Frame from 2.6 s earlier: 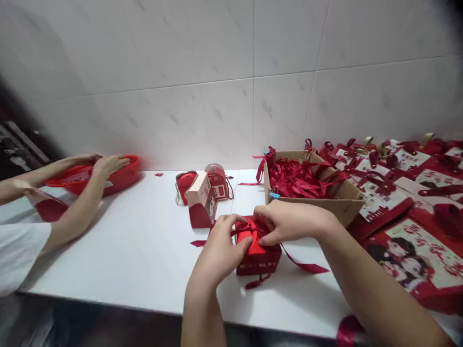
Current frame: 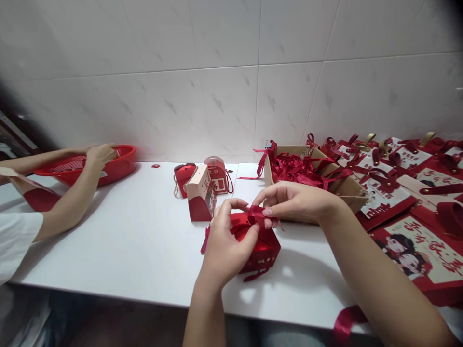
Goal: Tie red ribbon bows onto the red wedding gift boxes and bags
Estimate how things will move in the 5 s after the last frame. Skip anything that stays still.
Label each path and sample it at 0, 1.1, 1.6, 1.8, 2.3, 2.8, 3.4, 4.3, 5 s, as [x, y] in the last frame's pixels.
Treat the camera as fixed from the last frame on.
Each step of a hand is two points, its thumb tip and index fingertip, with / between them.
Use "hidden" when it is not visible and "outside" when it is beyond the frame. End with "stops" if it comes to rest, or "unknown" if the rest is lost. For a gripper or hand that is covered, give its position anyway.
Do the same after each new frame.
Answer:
small red square gift box: [259, 247] [254, 250] [257, 258] [257, 258] [260, 255] [260, 257] [263, 255] [260, 249] [261, 249]
red satin bow ribbon: [256, 216] [251, 224] [246, 236] [250, 218] [255, 218] [254, 220] [259, 221] stops
left hand: [252, 223]/[248, 210] [238, 223]/[224, 244] [234, 245]/[240, 250] [244, 211]/[251, 210] [255, 224]/[255, 225] [255, 225]/[257, 224] [255, 218]/[259, 217] [254, 221]/[259, 223] [251, 222]/[255, 224]
right hand: [264, 218]/[252, 214] [256, 220]/[257, 230] [258, 233]/[248, 234] [255, 236]/[250, 239] [260, 225]/[258, 226] [263, 224]/[257, 222] [264, 219]/[263, 228] [264, 215]/[260, 223] [271, 224]/[262, 211]

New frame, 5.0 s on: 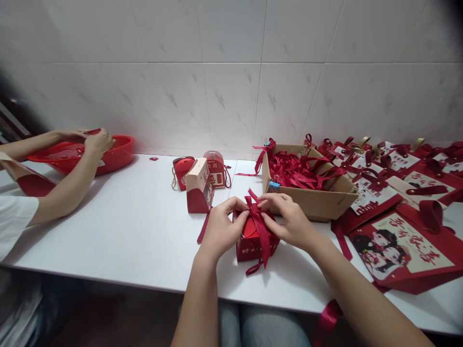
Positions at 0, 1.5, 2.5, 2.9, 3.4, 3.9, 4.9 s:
small red square gift box: [256, 238] [270, 250] [270, 248] [270, 248] [270, 248] [270, 247] [269, 251]
red satin bow ribbon: [255, 213] [265, 231] [271, 228] stops
left hand: [248, 213]/[251, 215] [257, 220]/[262, 224] [259, 216]/[257, 228] [266, 223]/[258, 230] [266, 221]/[260, 235] [265, 222]/[253, 228] [274, 220]/[262, 228]
right hand: [266, 216]/[258, 203] [287, 229]/[266, 229] [282, 222]/[271, 204] [280, 212]/[272, 207] [276, 217]/[276, 220] [277, 216]/[282, 226] [275, 215]/[282, 229]

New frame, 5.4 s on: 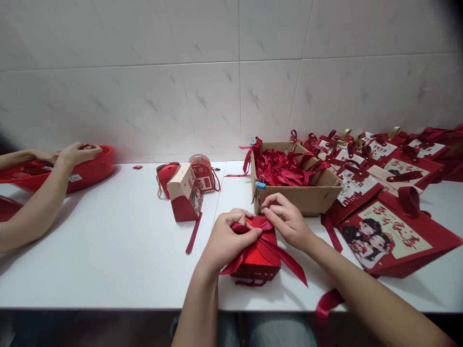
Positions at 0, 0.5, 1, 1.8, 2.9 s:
small red square gift box: [256, 254] [258, 255] [259, 255] [264, 260] [265, 268]
red satin bow ribbon: [258, 232] [260, 233] [257, 231] [255, 238] [256, 242]
left hand: [260, 230]/[235, 233] [260, 232]/[237, 234] [251, 216]/[247, 233] [250, 217]/[255, 228] [256, 220]/[251, 231]
right hand: [266, 212]/[273, 226] [270, 211]/[276, 224] [268, 220]/[280, 229] [258, 236]/[290, 237] [261, 245]/[289, 238]

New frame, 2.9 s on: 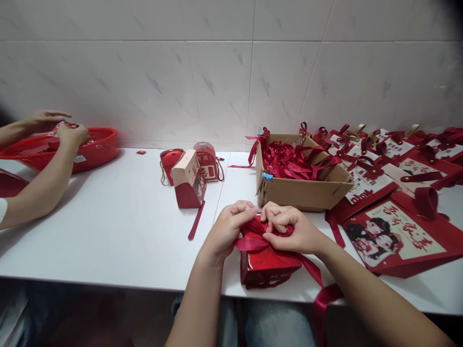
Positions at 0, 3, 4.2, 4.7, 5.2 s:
cream and red gift bag with cartoon couple: [189, 180] [179, 179] [194, 225] [242, 233] [252, 228]
left hand: [262, 211]/[256, 221] [196, 191]/[171, 185] [188, 196]/[178, 178] [222, 214]/[223, 215] [231, 207]/[226, 214]
right hand: [265, 236]/[295, 231] [324, 148]/[319, 134] [224, 190]/[221, 195] [231, 207]/[235, 212] [239, 207]/[239, 207]

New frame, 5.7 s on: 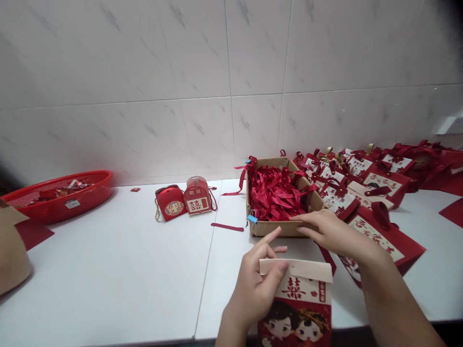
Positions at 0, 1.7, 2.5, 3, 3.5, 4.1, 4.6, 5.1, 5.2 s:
cream and red gift bag with cartoon couple: [297, 304] [302, 309] [307, 309] [307, 309] [307, 309] [309, 309] stops
cardboard box of red ribbons: [281, 198] [286, 205] stops
left hand: [284, 260]/[279, 272] [290, 269]/[283, 289] [292, 268]/[288, 290] [293, 271]/[290, 290] [293, 272]/[288, 291] [295, 272]/[291, 291] stops
right hand: [297, 227]/[288, 223] [286, 180]/[280, 177] [299, 222]/[304, 221] [276, 212]/[281, 206] [269, 193]/[269, 189] [287, 191]/[279, 187] [272, 204]/[266, 196] [274, 208]/[273, 207] [275, 204]/[273, 205]

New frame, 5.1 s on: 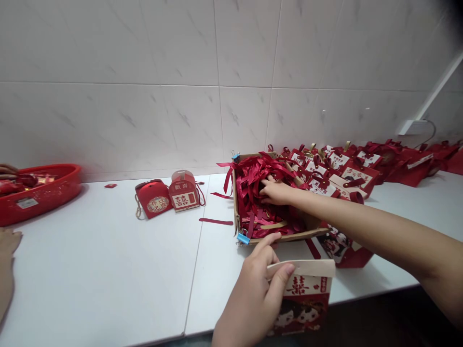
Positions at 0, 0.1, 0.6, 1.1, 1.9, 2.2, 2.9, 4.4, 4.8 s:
cream and red gift bag with cartoon couple: [301, 296] [301, 295] [293, 278] [243, 263] [233, 258] [230, 259] [229, 258] [225, 268] [225, 269]
red ribbon handle with gold stud: hidden hidden [274, 156] [238, 181] [223, 230] [222, 229] [223, 228] [221, 216] [217, 222]
left hand: [287, 262]/[281, 280] [287, 261]/[281, 280] [281, 247]/[280, 262] [230, 230]/[230, 242] [218, 271]/[218, 261] [215, 263]/[216, 259] [217, 258]/[217, 258] [215, 252]/[214, 240] [219, 253]/[219, 240]
right hand: [262, 201]/[262, 201] [264, 198]/[261, 199] [271, 147]/[268, 150] [232, 190]/[238, 203] [221, 246]/[224, 257] [220, 247]/[224, 254] [218, 246]/[224, 253] [218, 238]/[212, 229] [220, 246]/[220, 228]

